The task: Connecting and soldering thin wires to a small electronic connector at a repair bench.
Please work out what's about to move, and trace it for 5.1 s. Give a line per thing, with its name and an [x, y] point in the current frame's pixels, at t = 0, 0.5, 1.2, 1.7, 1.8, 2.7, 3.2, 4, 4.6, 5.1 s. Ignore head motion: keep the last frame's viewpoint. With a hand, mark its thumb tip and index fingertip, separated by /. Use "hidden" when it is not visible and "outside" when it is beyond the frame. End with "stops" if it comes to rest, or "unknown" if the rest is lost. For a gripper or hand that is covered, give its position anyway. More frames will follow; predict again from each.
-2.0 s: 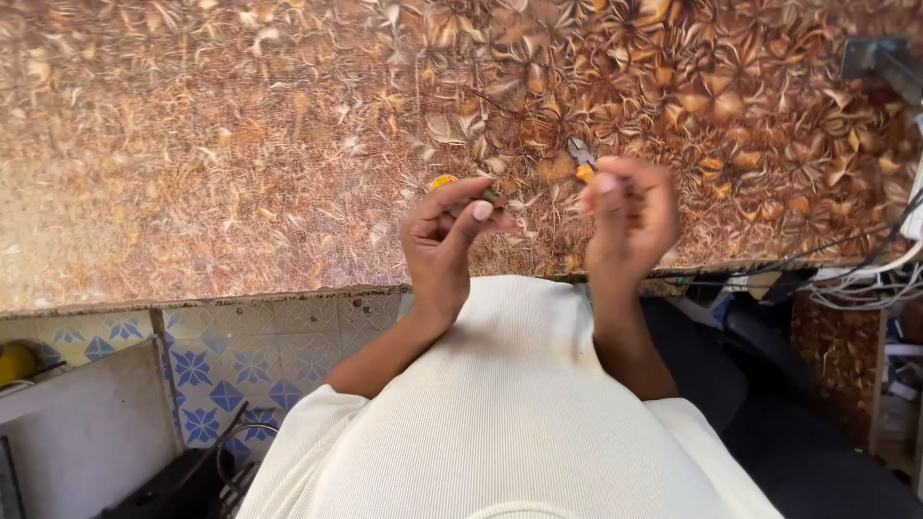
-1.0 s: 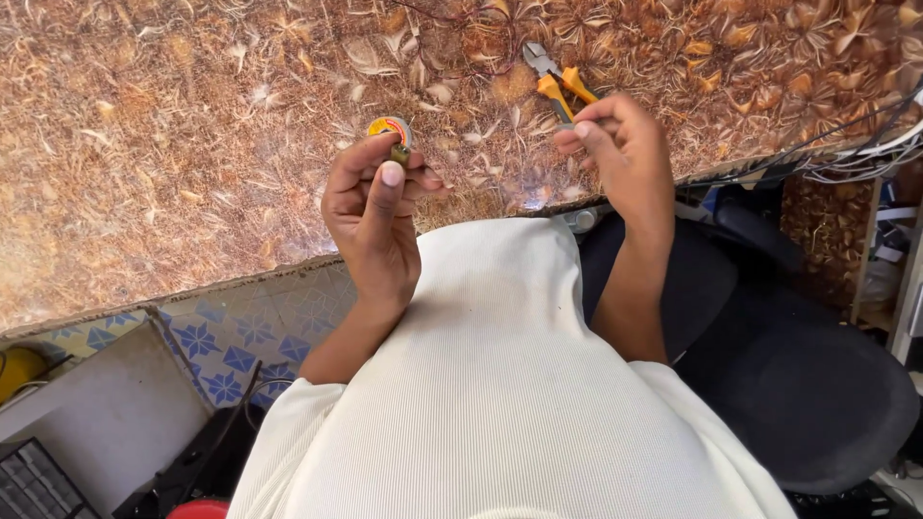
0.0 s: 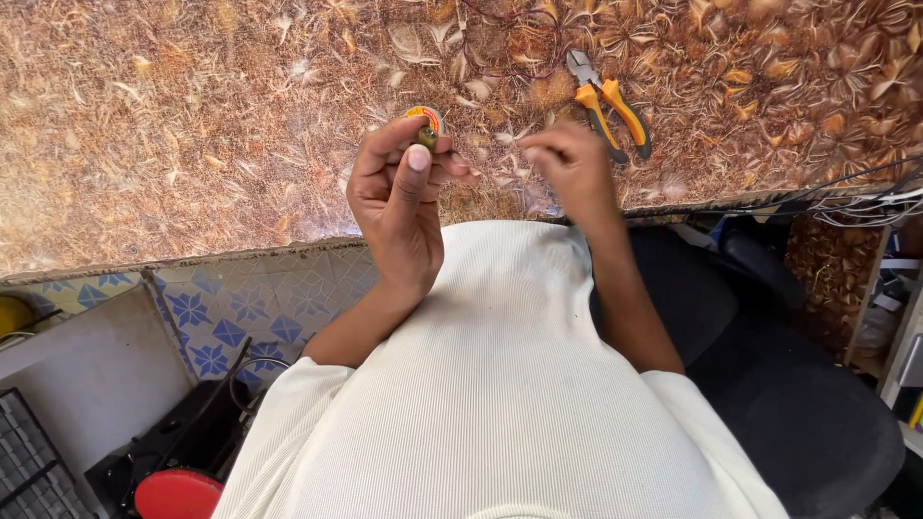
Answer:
small olive-green connector: [425, 138] [410, 136] [416, 135] [419, 132] [423, 133] [505, 242] [523, 266] [522, 267] [528, 257] [540, 264]
short thin wire: hidden hidden hidden [484, 158] [488, 153] [545, 217] [546, 261] [545, 260] [539, 253] [549, 257]
left hand: [420, 155]/[418, 123] [401, 155]/[401, 121] [408, 153]/[407, 119] [414, 150]/[413, 115] [416, 150]/[415, 115] [495, 243]/[502, 222] [510, 267]/[521, 250] [509, 269]/[520, 253] [510, 261]/[521, 245] [527, 269]/[535, 261]
right hand: [530, 151]/[521, 144] [502, 154]/[500, 151] [503, 151]/[499, 153] [498, 165]/[496, 167] [502, 157]/[497, 162] [574, 213]/[564, 204] [569, 264]/[563, 254] [565, 261]/[559, 260] [568, 244]/[550, 249] [558, 247]/[547, 252]

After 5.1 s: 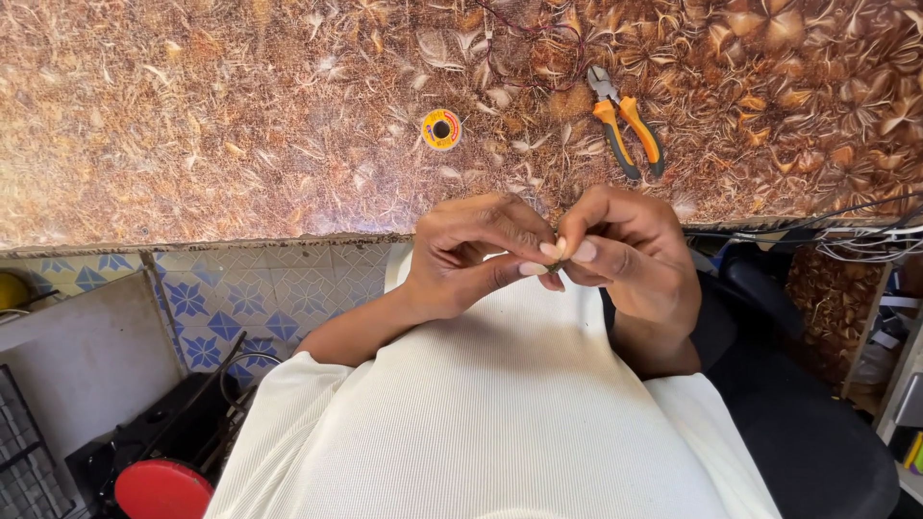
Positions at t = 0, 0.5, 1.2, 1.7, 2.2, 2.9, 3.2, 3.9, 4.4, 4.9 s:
small olive-green connector: [555, 264] [553, 259] [552, 264] [557, 270] [560, 276] [555, 271] [555, 270] [559, 262] [561, 254] [567, 248]
short thin wire: [564, 258] [566, 254] [563, 266] [567, 270] [571, 273] [576, 273] [574, 270] [572, 272] [570, 250] [579, 238]
left hand: [542, 268]/[551, 260] [540, 265]/[555, 252] [542, 270]/[552, 252] [543, 276]/[555, 260] [542, 278]/[556, 263] [542, 278]/[554, 263] [542, 275]/[555, 259] [547, 267]/[557, 249] [549, 263]/[558, 240] [556, 254]/[564, 232]
right hand: [573, 249]/[561, 253] [587, 253]/[578, 249] [584, 265]/[573, 263] [584, 271]/[569, 265] [590, 276]/[573, 263] [609, 283]/[597, 281] [606, 284]/[591, 283] [600, 271]/[588, 271] [550, 270]/[577, 256] [570, 251]/[576, 238]

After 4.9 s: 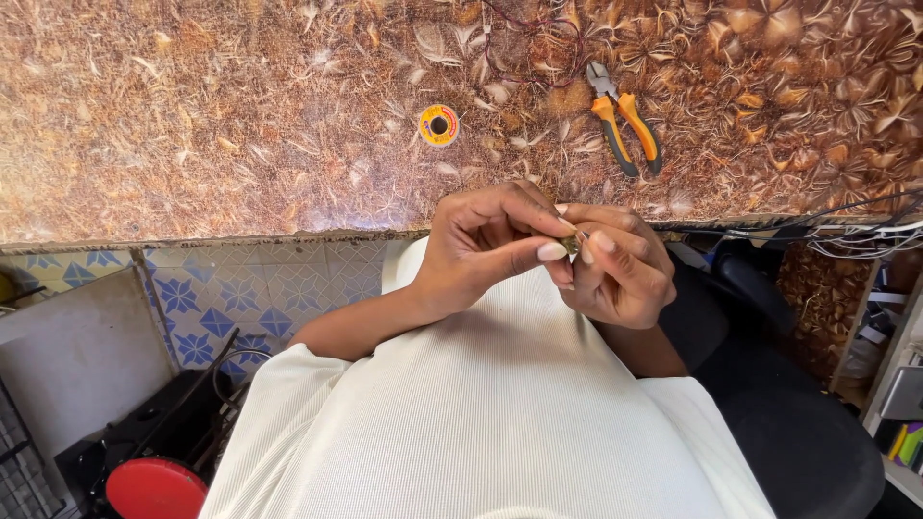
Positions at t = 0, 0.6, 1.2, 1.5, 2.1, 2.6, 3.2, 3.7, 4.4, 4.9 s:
right hand: [571, 248]/[578, 235] [568, 258]/[576, 247] [586, 251]/[575, 244] [584, 252]/[571, 243] [560, 255]/[567, 243] [564, 263]/[578, 252] [604, 264]/[592, 248] [599, 245]/[586, 236] [578, 234]/[571, 223] [602, 250]/[591, 235]

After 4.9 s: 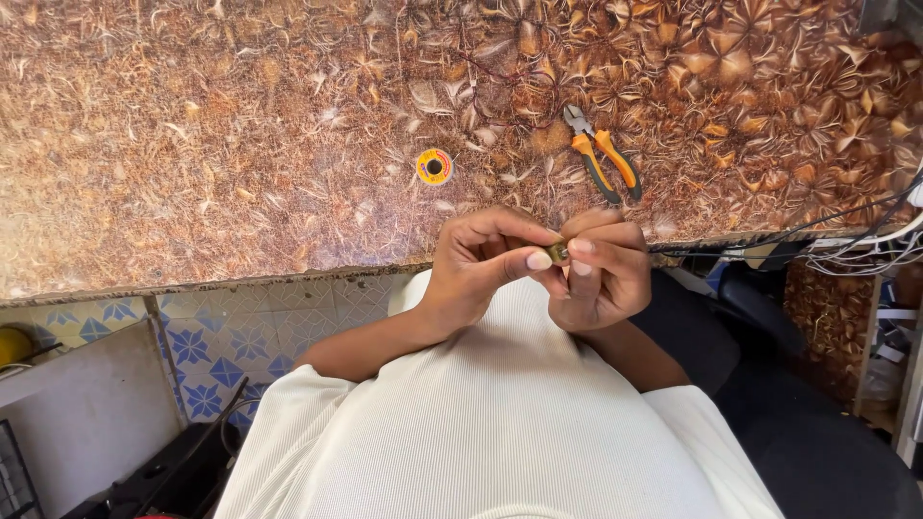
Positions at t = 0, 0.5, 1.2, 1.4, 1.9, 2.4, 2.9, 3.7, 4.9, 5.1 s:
right hand: [583, 257]/[572, 244] [581, 263]/[576, 255] [539, 271]/[552, 256] [532, 276]/[547, 257] [540, 270]/[557, 256] [604, 260]/[582, 250] [591, 265]/[576, 264] [580, 260]/[561, 254] stops

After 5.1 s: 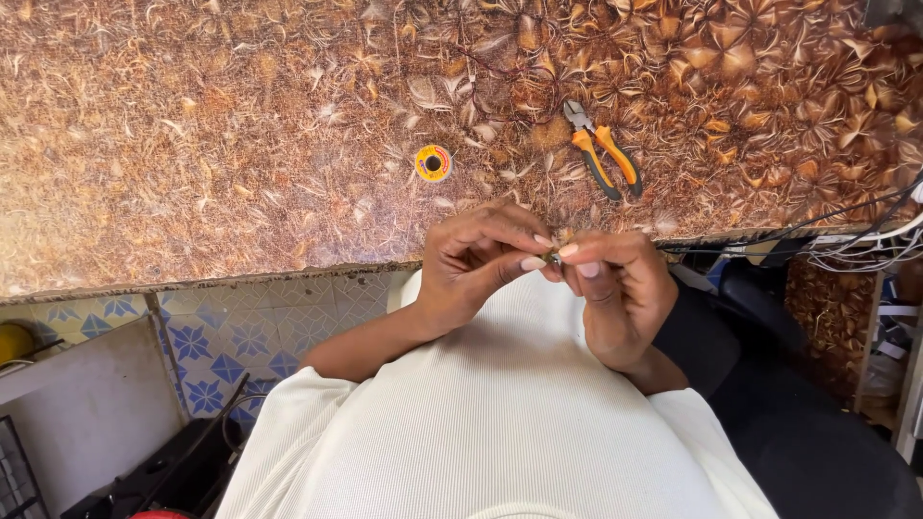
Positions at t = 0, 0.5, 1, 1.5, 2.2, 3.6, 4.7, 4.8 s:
left hand: [544, 261]/[548, 246] [546, 265]/[552, 251] [544, 261]/[551, 248] [526, 255]/[536, 238] [541, 266]/[545, 243] [536, 261]/[537, 238] [530, 251]/[546, 235] [529, 254]/[547, 236]
right hand: [590, 260]/[566, 258] [592, 245]/[569, 256] [574, 241]/[565, 254] [578, 267]/[596, 223] [573, 259]/[563, 254] [540, 270]/[550, 254] [558, 256]/[561, 249] [566, 253]/[564, 248]

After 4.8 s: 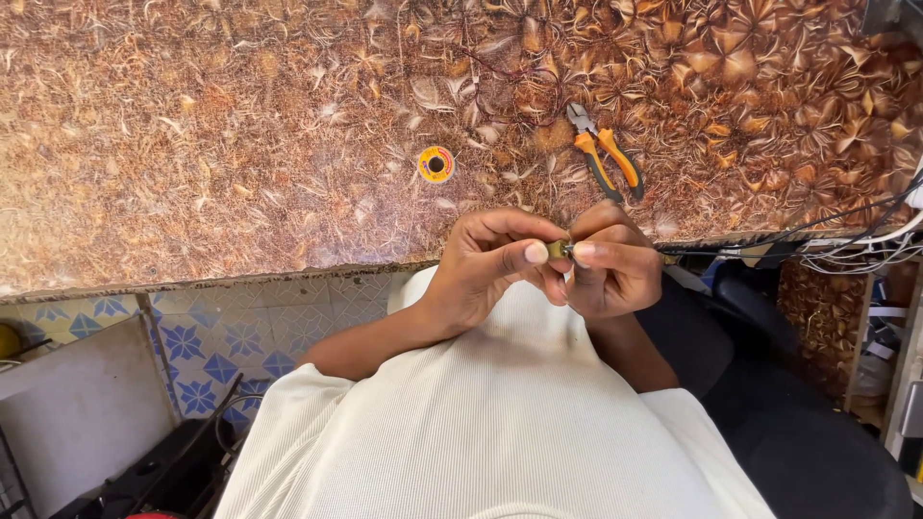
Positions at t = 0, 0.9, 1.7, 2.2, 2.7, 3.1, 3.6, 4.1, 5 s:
small olive-green connector: [558, 249] [566, 239] [391, 160] [439, 178] [466, 166] [466, 165] [464, 164] [460, 164] [448, 201]
solder spool with yellow label: [436, 164] [436, 164] [436, 164] [436, 164] [436, 164] [436, 164] [439, 180] [448, 183] [463, 212]
left hand: [542, 252]/[559, 234] [552, 245]/[565, 224] [382, 167]/[383, 156] [438, 182]/[438, 171] [462, 174]/[460, 161] [460, 173]/[460, 160] [462, 175]/[463, 161] [457, 176]/[457, 161] [443, 216]/[448, 194]
right hand: [578, 252]/[576, 247] [601, 229]/[613, 215] [510, 155]/[502, 138] [468, 174]/[471, 167] [486, 177]/[492, 176] [481, 190]/[489, 193] [485, 163]/[457, 132] [478, 180]/[452, 145] [512, 184]/[490, 153]

